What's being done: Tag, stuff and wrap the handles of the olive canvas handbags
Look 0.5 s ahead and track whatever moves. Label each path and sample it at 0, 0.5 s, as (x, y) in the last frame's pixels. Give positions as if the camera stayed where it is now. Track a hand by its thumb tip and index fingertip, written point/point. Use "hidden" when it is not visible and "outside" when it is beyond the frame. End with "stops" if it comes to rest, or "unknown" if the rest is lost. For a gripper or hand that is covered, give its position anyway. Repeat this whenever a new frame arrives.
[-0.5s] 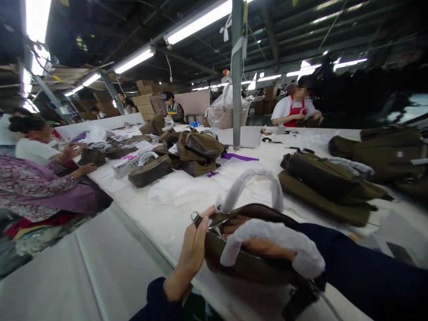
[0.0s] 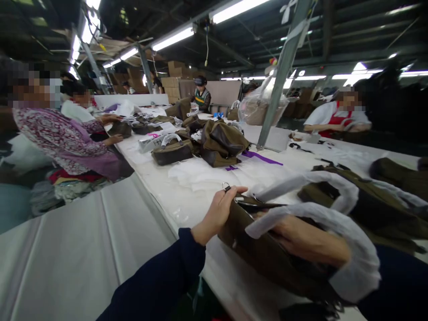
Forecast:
left hand: (234, 185)/(247, 188) (227, 187)/(230, 183)
right hand: (260, 234)/(245, 231) (318, 240)/(303, 238)

